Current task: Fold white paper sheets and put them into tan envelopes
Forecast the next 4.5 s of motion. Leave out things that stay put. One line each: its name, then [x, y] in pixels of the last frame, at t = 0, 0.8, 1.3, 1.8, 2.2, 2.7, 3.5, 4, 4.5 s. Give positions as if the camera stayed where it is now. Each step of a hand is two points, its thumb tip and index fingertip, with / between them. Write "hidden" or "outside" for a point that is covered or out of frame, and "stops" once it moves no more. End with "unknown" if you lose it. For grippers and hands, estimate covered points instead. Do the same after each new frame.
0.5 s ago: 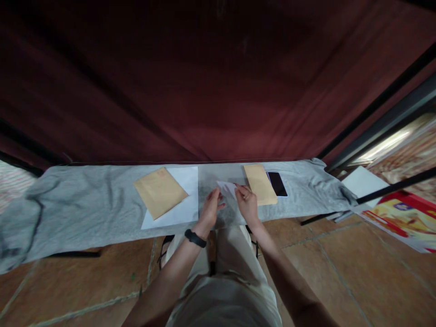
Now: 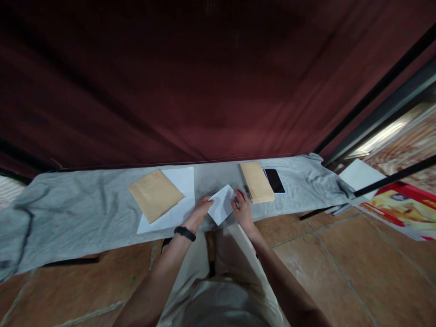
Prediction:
folded white paper sheet: [221, 204] [222, 201] [219, 203] [220, 203] [221, 202] [222, 203] [231, 195] [226, 201] [224, 204]
left hand: [217, 201]/[216, 201] [219, 201]/[218, 194] [226, 218]/[218, 203] [220, 220]/[212, 206] [216, 220]/[214, 207] [212, 203]/[210, 197] [216, 201]/[214, 199] [212, 210]/[210, 198] [214, 209]/[217, 201]
right hand: [234, 201]/[232, 191] [227, 205]/[229, 194] [229, 205]/[231, 194] [234, 205]/[236, 194] [227, 218]/[227, 205] [229, 217]/[232, 204] [233, 199]/[228, 196] [233, 210]/[228, 219] [222, 210]/[219, 200]

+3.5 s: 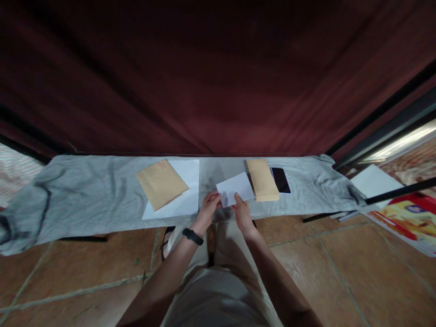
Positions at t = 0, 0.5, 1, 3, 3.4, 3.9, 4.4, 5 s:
folded white paper sheet: [235, 190] [230, 196] [227, 198] stops
tan envelope: [164, 183] [164, 183] [164, 183] [156, 171] [170, 188] [179, 199] [171, 208] [164, 208]
left hand: [219, 195]/[218, 193] [215, 203]/[214, 192] [217, 203]/[220, 195] [157, 178]/[153, 181] [175, 203]/[168, 203] [182, 212]/[176, 211] [148, 222]/[173, 198] [129, 233]/[164, 182]
right hand: [237, 195]/[231, 191] [235, 206]/[230, 213] [224, 204]/[222, 194] [229, 203]/[230, 193] [208, 199]/[205, 194] [203, 219]/[200, 214] [204, 214]/[193, 216] [192, 223]/[184, 228]

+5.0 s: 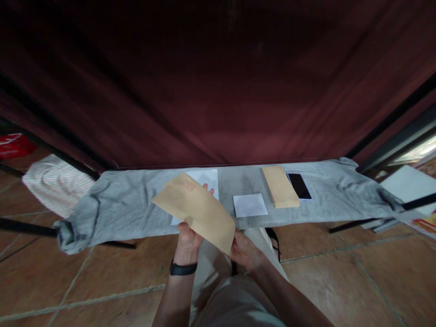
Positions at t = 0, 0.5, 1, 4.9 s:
tan envelope: [197, 211] [194, 207] [204, 210] [218, 233]
left hand: [178, 228]/[196, 188] [179, 212]/[193, 189] [185, 211]/[202, 191] [176, 211]/[199, 201]
right hand: [221, 225]/[213, 230] [229, 222]/[231, 229] [235, 238]/[227, 239] unknown

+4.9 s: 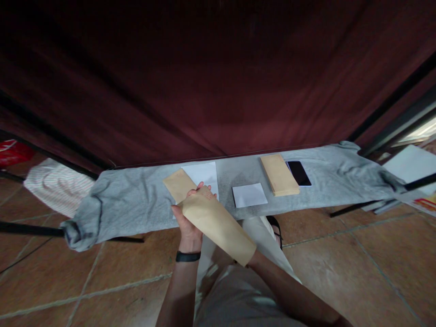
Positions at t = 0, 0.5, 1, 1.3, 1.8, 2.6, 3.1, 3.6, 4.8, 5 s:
tan envelope: [215, 224] [213, 221] [204, 217] [204, 213] [209, 211] [207, 207] [203, 205] [201, 207] stops
left hand: [173, 206]/[196, 195] [168, 204]/[190, 193] [156, 207]/[178, 196] [160, 206]/[179, 194] [214, 237]/[209, 198] [220, 218]/[221, 191] [215, 214]/[214, 189] [214, 216]/[214, 191] [217, 218]/[219, 192] [217, 217]/[218, 192]

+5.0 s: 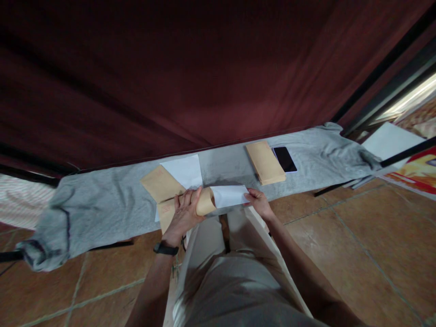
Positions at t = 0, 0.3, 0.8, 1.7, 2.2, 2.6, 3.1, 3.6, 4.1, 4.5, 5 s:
tan envelope: [187, 209] [186, 208] [195, 204] [205, 203] [206, 204] [207, 203] [208, 202] [209, 201] [209, 200] [226, 175] [229, 173]
left hand: [203, 215]/[201, 189] [204, 213]/[203, 189] [213, 213]/[214, 187] [220, 214]/[223, 188] [221, 215]/[220, 187] [221, 214]/[221, 186] [222, 213]/[223, 185] [222, 213]/[224, 186] [223, 213]/[225, 186] [223, 198]/[215, 190] [235, 192]/[231, 193]
right hand: [243, 194]/[242, 195] [242, 195]/[242, 197] [245, 195]/[243, 200] [238, 199]/[237, 204] [234, 200]/[232, 207] [232, 201]/[234, 208] [234, 200]/[235, 201] [235, 202]/[239, 195] [236, 201]/[237, 201] [241, 191]/[245, 192] [239, 190]/[242, 193]

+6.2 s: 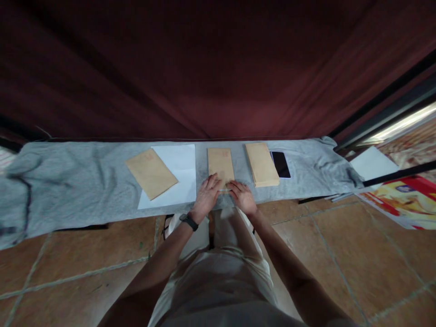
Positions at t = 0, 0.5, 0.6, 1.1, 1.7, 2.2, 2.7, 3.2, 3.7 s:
left hand: [218, 192]/[223, 182] [215, 192]/[222, 187] [216, 192]/[222, 188] [230, 184]/[230, 175] [227, 175]/[224, 162] [230, 171]/[229, 159] [223, 165]/[221, 156] [216, 195]/[219, 186] [214, 190]/[217, 187]

